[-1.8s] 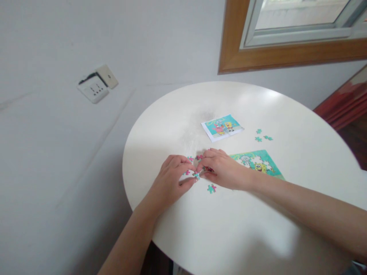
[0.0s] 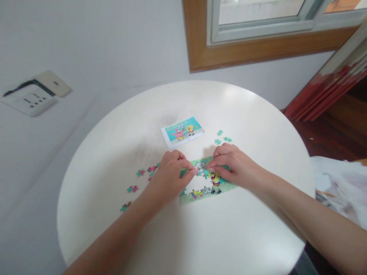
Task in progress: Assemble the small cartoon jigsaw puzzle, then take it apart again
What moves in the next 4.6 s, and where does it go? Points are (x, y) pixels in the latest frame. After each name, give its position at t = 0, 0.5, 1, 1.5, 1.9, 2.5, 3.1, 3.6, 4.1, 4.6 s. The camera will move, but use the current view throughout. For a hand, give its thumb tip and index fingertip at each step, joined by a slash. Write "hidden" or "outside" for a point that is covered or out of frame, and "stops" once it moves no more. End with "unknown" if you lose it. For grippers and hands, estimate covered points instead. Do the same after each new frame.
teal and pink jigsaw piece: (201, 171) (201, 173) (200, 174) (201, 175) (202, 175) (201, 173) (201, 175) (201, 184) (202, 181) (205, 182)
left hand: (194, 170)/(193, 173) (195, 172)/(193, 175) (194, 173)/(194, 176) (195, 173)/(196, 177) (194, 172)/(197, 176) (191, 174)/(196, 174) (193, 177)/(197, 181) (193, 182)/(196, 188) (194, 181)/(197, 187) (196, 182)/(199, 189)
right hand: (212, 168)/(207, 170) (213, 171)/(208, 174) (211, 171)/(207, 174) (209, 171)/(205, 173) (210, 171)/(205, 176) (209, 173)/(203, 177) (214, 167)/(205, 170) (216, 168)/(210, 173) (215, 175)/(211, 181) (212, 179)/(209, 183)

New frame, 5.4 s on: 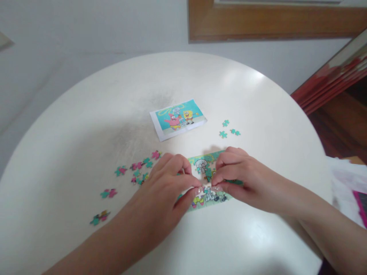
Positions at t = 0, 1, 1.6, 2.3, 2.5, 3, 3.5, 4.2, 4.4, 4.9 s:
left hand: (195, 188)/(199, 194) (199, 194)/(200, 191) (199, 194)/(200, 190) (200, 194)/(201, 190) (200, 195)/(201, 192) (201, 194)/(202, 193) (197, 194)/(201, 193) (143, 159)/(154, 162) (139, 168)/(152, 169) (115, 178)/(131, 177)
right hand: (217, 186)/(212, 191) (215, 188)/(212, 191) (216, 192)/(210, 189) (216, 192)/(208, 192) (219, 191)/(209, 191) (222, 192)/(211, 197) (226, 186)/(213, 193) (236, 159)/(225, 164) (236, 160)/(225, 163) (235, 158)/(227, 159)

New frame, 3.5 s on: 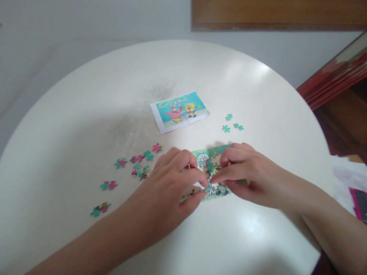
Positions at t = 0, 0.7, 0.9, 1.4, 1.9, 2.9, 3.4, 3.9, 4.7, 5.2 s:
teal, brown and pink jigsaw piece: (100, 209) (100, 209) (100, 209) (100, 209) (100, 209) (164, 191) (207, 179) (212, 173) (206, 167) (183, 149)
left hand: (198, 187)/(203, 187) (143, 151)/(155, 155) (139, 160)/(153, 162) (113, 169)/(131, 169) (88, 208)/(98, 197) (117, 196)/(119, 191) (203, 183)/(205, 176) (203, 177)/(215, 166) (197, 165)/(203, 167) (177, 148)/(181, 150)
right hand: (228, 181)/(215, 187) (239, 154)/(227, 158) (239, 154)/(228, 157) (238, 153)/(229, 153) (240, 150)/(231, 151) (237, 156)/(227, 157) (228, 169)/(221, 176) (221, 176)/(213, 179) (216, 173)/(207, 178) (225, 161)/(213, 165)

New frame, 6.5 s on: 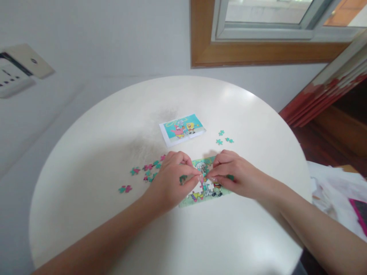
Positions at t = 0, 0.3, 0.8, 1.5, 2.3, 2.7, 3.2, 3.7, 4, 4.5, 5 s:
left hand: (197, 176)/(200, 177) (197, 175)/(200, 177) (197, 176)/(200, 178) (195, 176)/(197, 176) (188, 180)/(201, 181) (190, 180)/(201, 182) (182, 178)/(200, 180) (190, 182)/(204, 183) (166, 164)/(182, 161) (139, 170)/(149, 170) (125, 168)/(138, 166)
right hand: (214, 178)/(208, 182) (216, 178)/(209, 180) (215, 180)/(206, 183) (216, 180)/(207, 182) (214, 184)/(203, 184) (214, 183)/(204, 185) (231, 162)/(217, 166) (230, 158)/(218, 161) (229, 155)/(219, 157) stops

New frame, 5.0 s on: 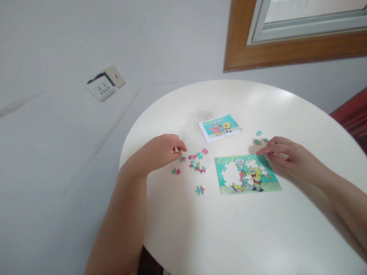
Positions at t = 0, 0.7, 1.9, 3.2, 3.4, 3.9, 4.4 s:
left hand: (178, 152)/(185, 153) (176, 163)/(181, 166) (191, 167)/(198, 165) (193, 169)/(195, 167) (194, 168)/(197, 169) (186, 169)/(189, 168) (185, 173)/(188, 170)
right hand: (268, 153)/(259, 156) (269, 153)/(261, 155) (270, 154)/(260, 155) (270, 155)/(259, 156) (270, 154)/(259, 156) (271, 154)/(259, 156) (209, 174)/(203, 174)

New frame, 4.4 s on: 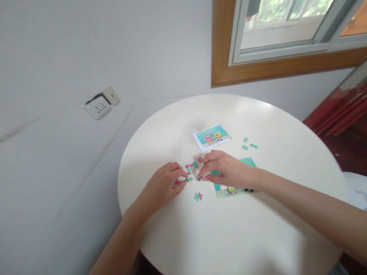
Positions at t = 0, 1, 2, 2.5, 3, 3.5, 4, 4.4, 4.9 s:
teal and yellow jigsaw piece: (190, 179) (188, 180) (243, 157) (237, 156) (237, 154) (237, 155) (236, 155) (234, 154) (227, 152)
left hand: (184, 181)/(187, 179) (184, 183)/(186, 182) (238, 153)/(238, 160) (231, 153)/(232, 160) (231, 154)/(234, 158) (236, 162)/(234, 154) (235, 159)/(235, 151) (231, 159)/(232, 150) (225, 156)/(225, 148)
right hand: (206, 180)/(200, 180) (195, 180)/(191, 177) (244, 165)/(246, 165) (243, 160)/(237, 163) (243, 159)/(238, 163) (243, 159)/(240, 165) (244, 158)/(239, 164) (247, 150)/(240, 156) (258, 193)/(238, 156)

